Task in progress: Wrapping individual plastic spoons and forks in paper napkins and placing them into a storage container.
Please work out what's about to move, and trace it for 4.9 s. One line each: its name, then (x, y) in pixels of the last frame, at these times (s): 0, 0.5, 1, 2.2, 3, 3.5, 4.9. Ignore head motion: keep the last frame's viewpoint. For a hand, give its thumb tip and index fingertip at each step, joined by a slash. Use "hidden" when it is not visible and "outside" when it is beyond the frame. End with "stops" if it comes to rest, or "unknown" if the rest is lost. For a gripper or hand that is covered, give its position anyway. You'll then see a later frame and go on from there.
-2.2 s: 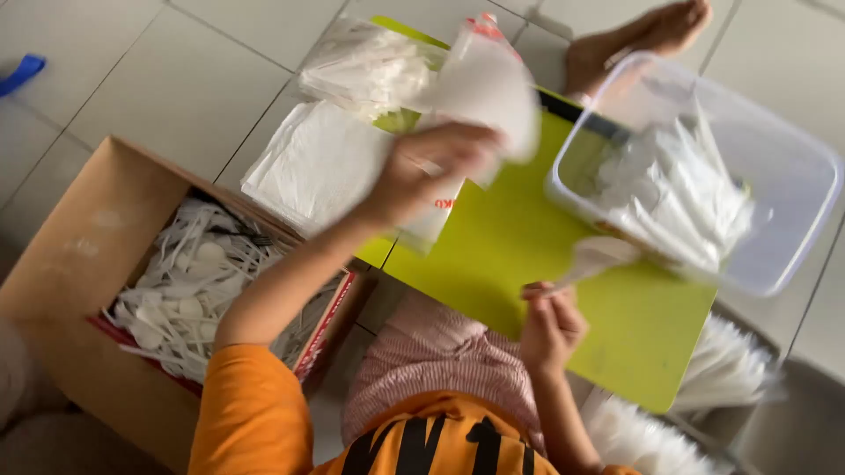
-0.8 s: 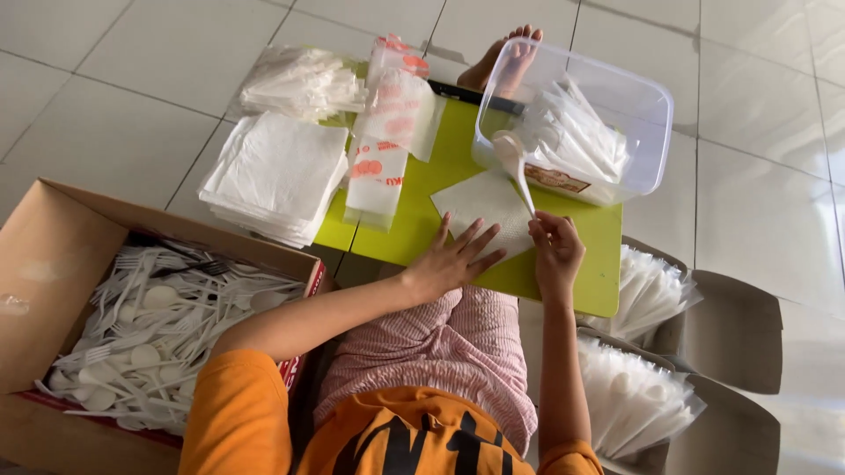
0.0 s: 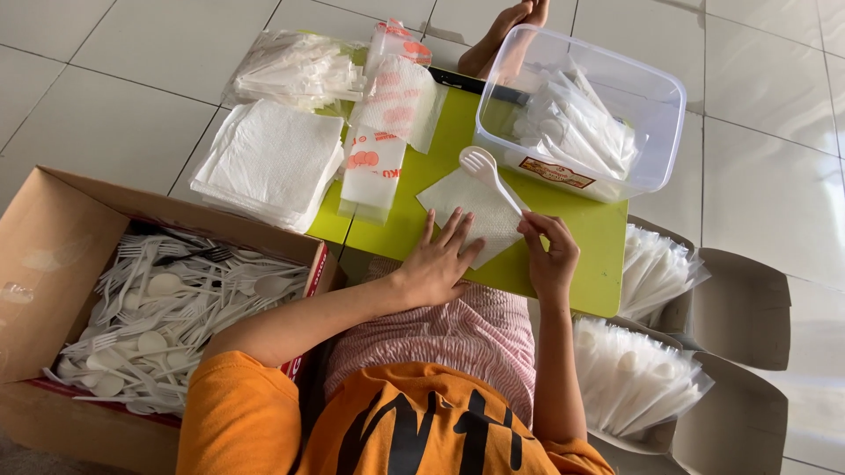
white plastic spoon and fork pair: (498, 183) (511, 177) (481, 231) (473, 247) (478, 244) (476, 240) (471, 241)
left hand: (463, 287)/(482, 241) (466, 285)/(478, 234) (465, 235)/(482, 227) (452, 243)/(457, 245) (453, 244)/(459, 241) (451, 240)/(455, 237) (448, 235)/(453, 236)
right hand: (523, 224)/(525, 214) (530, 219)/(536, 212) (492, 243)/(494, 236) (500, 253)/(500, 249) (515, 257)/(509, 249) (520, 259)/(505, 245) (474, 262)/(512, 220)

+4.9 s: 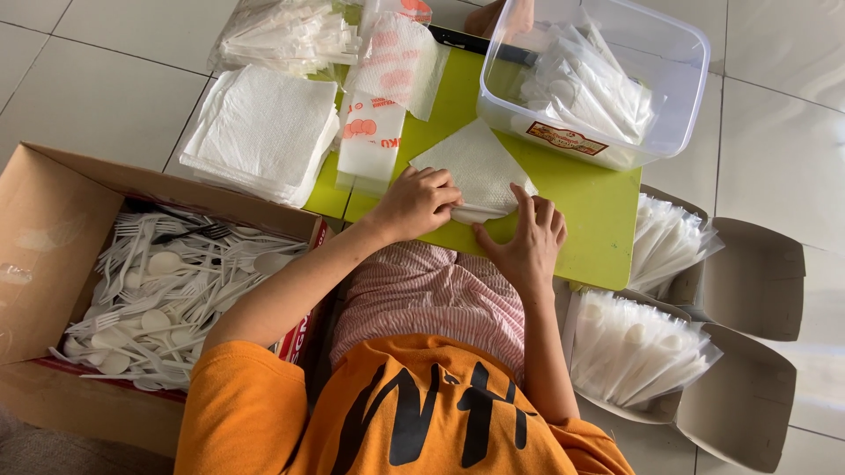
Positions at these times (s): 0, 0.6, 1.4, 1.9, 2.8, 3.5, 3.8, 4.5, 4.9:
white plastic spoon and fork pair: (473, 211) (463, 204) (440, 195) stops
white paper napkin: (264, 125) (264, 125) (264, 125) (227, 88) (277, 128) (280, 131) (273, 127) (285, 117) (279, 125)
left hand: (449, 205)/(454, 206) (440, 204)/(455, 201) (138, 95)/(67, 101) (154, 126)/(130, 86) (320, 118)/(284, 68) (309, 97)/(272, 48) (331, 130)/(305, 81) (242, 86)/(231, 73) (300, 111)/(270, 75)
right hand: (477, 233)/(516, 188) (473, 213)/(469, 203) (477, 202)/(473, 198) stops

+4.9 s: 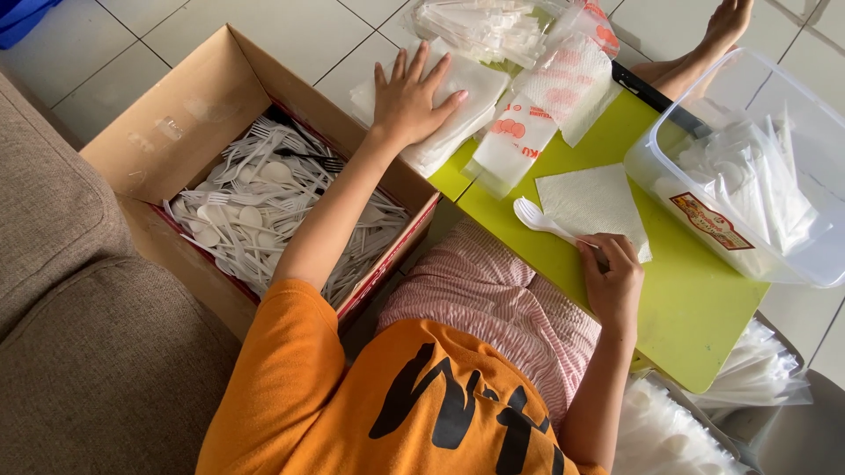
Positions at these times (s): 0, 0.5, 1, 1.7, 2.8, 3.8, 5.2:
white plastic spoon and fork pair: (547, 223) (547, 225) (574, 255) (574, 247) (576, 251) (553, 235) (554, 234)
left hand: (465, 94)/(450, 53) (531, 119)/(528, 63) (572, 257)/(576, 247) (567, 249)/(567, 245) (569, 239)/(561, 244) (510, 75)/(531, 51) unknown
right hand: (582, 244)/(580, 239) (582, 246)/(584, 239) (582, 255)/(583, 253) (587, 253)/(595, 234) (588, 266)/(584, 252) (593, 263)/(587, 247) (593, 260)/(588, 250)

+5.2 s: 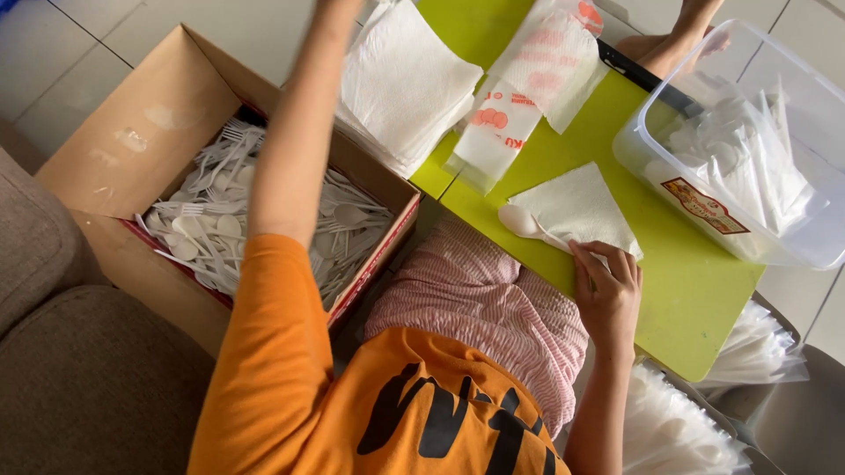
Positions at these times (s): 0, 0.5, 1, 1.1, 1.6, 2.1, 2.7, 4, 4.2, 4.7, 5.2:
white paper napkin: (578, 211) (576, 208) (575, 209) (574, 207) (585, 214) (593, 234) (586, 235) (577, 238) (577, 239) (577, 239) (569, 231)
white plastic spoon and fork pair: (537, 231) (534, 228) (533, 228) (533, 228) (557, 244) (566, 251) (560, 248) (564, 233) (563, 233) (569, 235) (562, 228)
right hand: (578, 257)/(573, 247) (576, 255)/(572, 239) (581, 261)/(571, 239) (583, 261)/(573, 241) (590, 261)/(588, 255) (605, 276)/(600, 265) (610, 280)/(608, 266) (617, 279)/(615, 267) stops

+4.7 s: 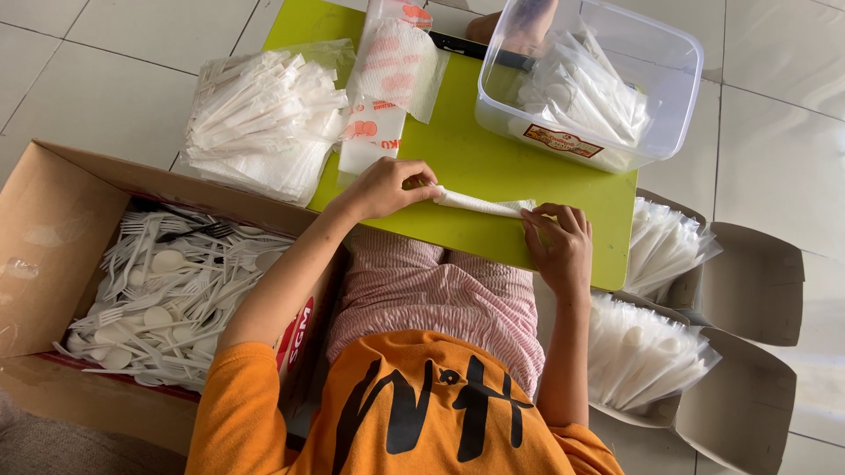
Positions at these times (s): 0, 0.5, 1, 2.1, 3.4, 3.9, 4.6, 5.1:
white paper napkin: (483, 205) (475, 200) (480, 203) (507, 200) (496, 215) (484, 208) (487, 200) (536, 165)
white plastic spoon and fork pair: (475, 203) (468, 200) (472, 201) (499, 199) (491, 214) (480, 207) (483, 198) (536, 168)
left hand: (438, 195)/(436, 187) (434, 208)/(440, 170) (433, 202)/(443, 186) (462, 205)/(467, 182) (449, 201)/(456, 197) (443, 187)/(449, 187) (453, 182)/(446, 184) (366, 180)/(359, 167)
right hand: (528, 223)/(525, 214) (525, 224)/(526, 211) (527, 224)/(529, 217) (551, 226)/(559, 215) (546, 227)/(552, 218) (523, 234)/(529, 225) (522, 225)/(526, 223) (536, 216)/(540, 213)

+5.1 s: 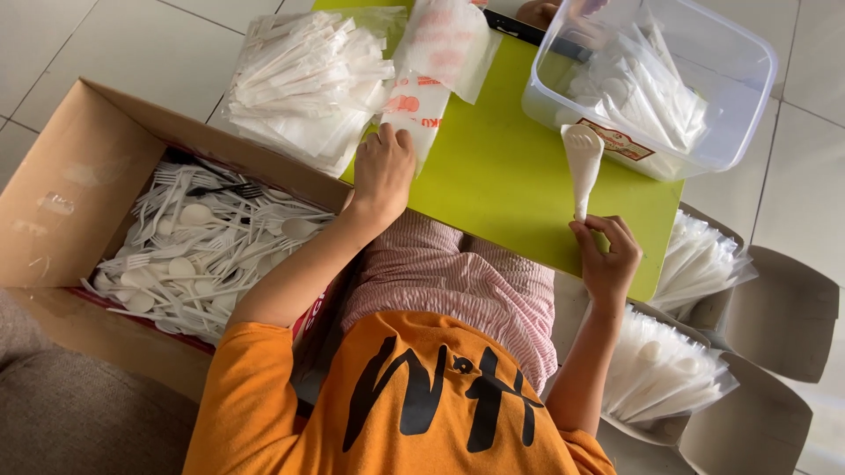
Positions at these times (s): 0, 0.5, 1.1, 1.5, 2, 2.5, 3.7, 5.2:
white paper napkin: (582, 166) (584, 167) (580, 169) (578, 167) (647, 153) (618, 146) (594, 167) (591, 172)
white plastic spoon and fork pair: (582, 169) (584, 167) (580, 169) (578, 167) (647, 153) (618, 146) (594, 167) (591, 172)
small clear plastic sleeve: hidden hidden (421, 145) (481, 187) (503, 238) (489, 298) (462, 235) (456, 236)
left hand: (403, 161)/(398, 147) (403, 145)/(405, 126) (416, 147)/(417, 138) (490, 201)/(488, 199) (505, 228)/(506, 233) (503, 286)/(507, 292) (492, 212)/(494, 203) (493, 219)/(492, 210)
right hand: (575, 219)/(579, 217) (574, 221)/(579, 220) (573, 223)/(580, 221) (572, 223)/(579, 222) (591, 215)/(592, 214) (555, 199)/(557, 197) (521, 206)/(523, 204) (516, 207)/(519, 206)

